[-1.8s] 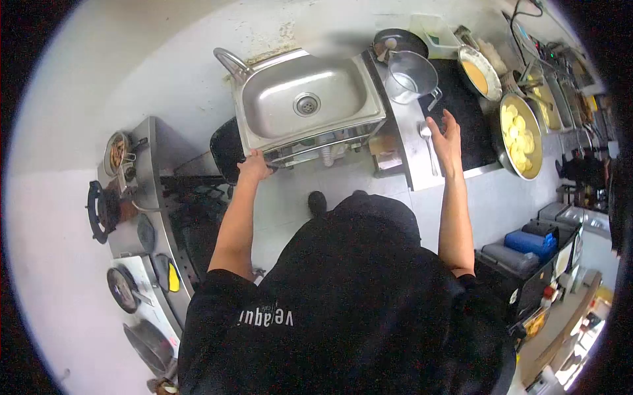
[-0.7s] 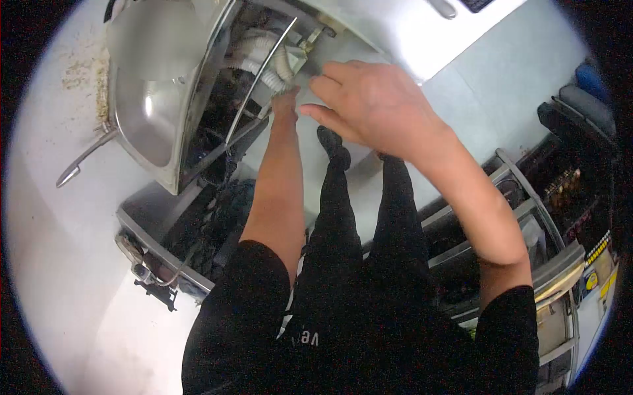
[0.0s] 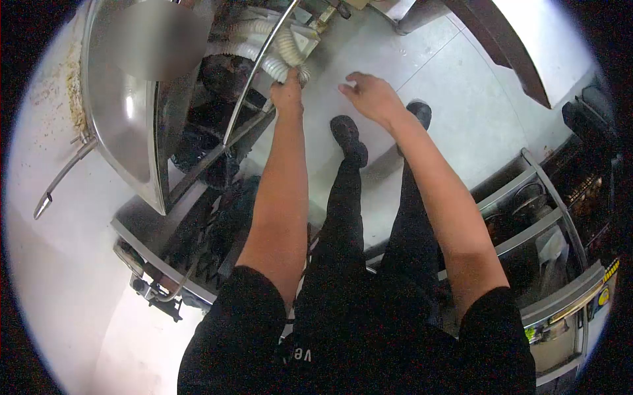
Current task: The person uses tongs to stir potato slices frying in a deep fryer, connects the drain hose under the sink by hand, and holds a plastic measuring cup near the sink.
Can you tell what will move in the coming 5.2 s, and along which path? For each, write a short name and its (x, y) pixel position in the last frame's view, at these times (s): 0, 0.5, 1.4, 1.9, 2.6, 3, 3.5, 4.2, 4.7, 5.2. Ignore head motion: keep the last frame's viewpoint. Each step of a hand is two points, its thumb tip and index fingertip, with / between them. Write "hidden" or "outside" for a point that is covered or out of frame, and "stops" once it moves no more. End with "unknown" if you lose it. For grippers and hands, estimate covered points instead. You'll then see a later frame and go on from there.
left hand: (298, 67)/(291, 75) (292, 64)/(290, 68) (299, 64)/(298, 70) (313, 71)/(303, 71) (303, 70)/(295, 74) (303, 67)/(294, 70) (307, 94)/(298, 103) (251, 175)/(217, 152) (181, 220)/(155, 214) (187, 221)/(159, 208)
right hand: (340, 88)/(348, 79) (275, 49)/(291, 35) (296, 57)/(296, 61) (306, 64)/(308, 65) (319, 59)/(323, 68) (313, 62)/(315, 68) (357, 82)/(363, 83) (317, 71)/(312, 71) (337, 323)/(321, 196) unknown

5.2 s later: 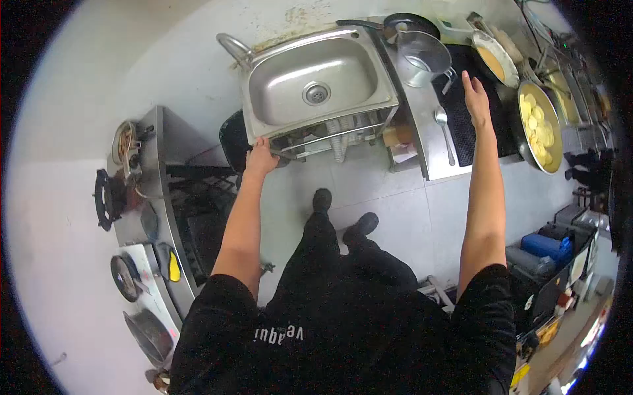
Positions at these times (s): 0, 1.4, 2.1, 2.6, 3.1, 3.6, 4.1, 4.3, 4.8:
clear plastic measuring cup: (422, 59) (383, 70) (400, 62) (396, 74) (382, 86) (383, 87) (382, 86) stops
right hand: (463, 73)/(471, 77) (404, 46)/(408, 61) (436, 56)/(431, 71) (429, 60)/(425, 74) (402, 59)/(407, 78) (392, 57)/(404, 74) (386, 52)/(399, 65) (388, 50)/(401, 65) (399, 52)/(407, 71)

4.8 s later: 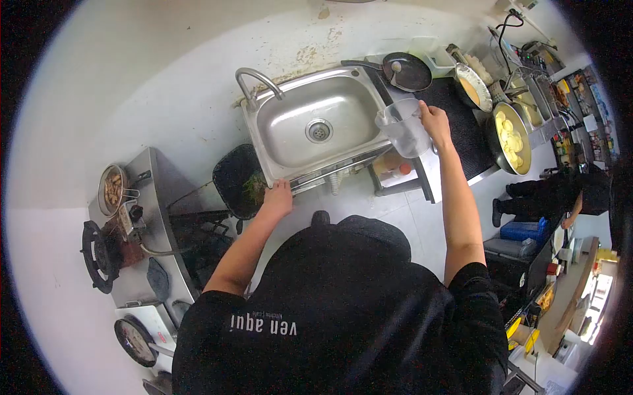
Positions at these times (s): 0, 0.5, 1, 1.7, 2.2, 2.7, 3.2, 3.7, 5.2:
clear plastic measuring cup: (405, 126) (395, 127) (353, 139) (361, 106) (405, 122) (406, 128) (405, 127) (402, 129) (430, 108)
right hand: (421, 103)/(422, 117) (411, 101)/(414, 116) (342, 114)/(355, 120) (388, 84)/(388, 102) (428, 101)/(427, 118) (428, 108)/(427, 124) (427, 108)/(426, 124) (422, 107)/(422, 122) (446, 117)/(443, 127)

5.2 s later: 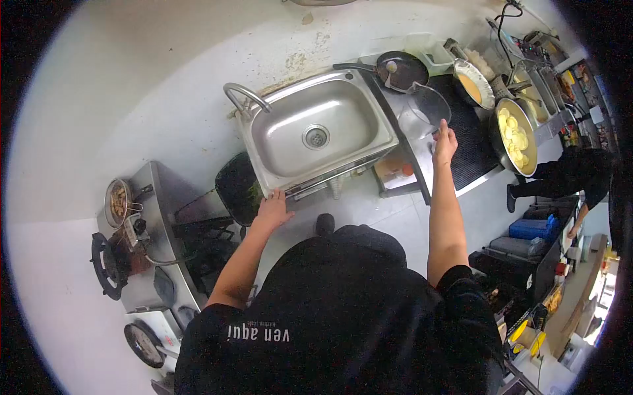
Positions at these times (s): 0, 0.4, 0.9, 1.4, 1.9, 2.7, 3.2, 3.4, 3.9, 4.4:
clear plastic measuring cup: (424, 111) (425, 111) (422, 110) (404, 121) (402, 124) (397, 121) (398, 125) (394, 126) (333, 140) (356, 134)
left hand: (290, 213)/(281, 191) (157, 279)/(226, 293) outside (316, 208)/(315, 194) (272, 191)/(270, 190) (277, 191)/(276, 192) stops
right hand: (442, 119)/(439, 130) (444, 123)/(438, 136) (440, 120)/(432, 132) (414, 97)/(422, 106) (408, 98)/(416, 106) (415, 96)/(420, 110) (410, 101)/(418, 115) (397, 104)/(405, 114) (321, 126)/(336, 129) (366, 109)/(376, 122)

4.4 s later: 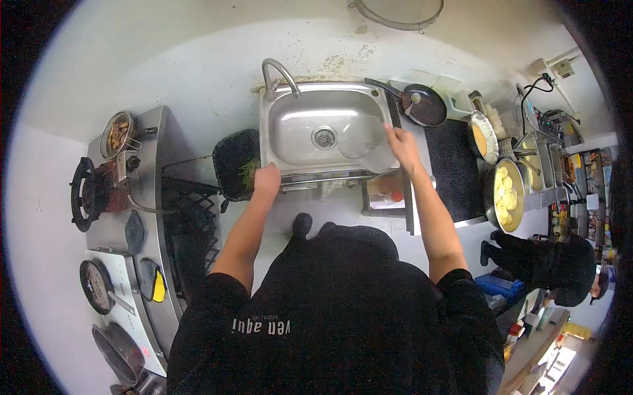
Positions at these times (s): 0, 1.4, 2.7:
clear plastic measuring cup: (369, 144) (415, 142) (432, 140)
left hand: (274, 175)/(273, 176) (379, 202)/(383, 178) (416, 336)/(440, 324)
right hand: (386, 126)/(390, 140) (448, 150)/(439, 162) (447, 154)/(437, 161)

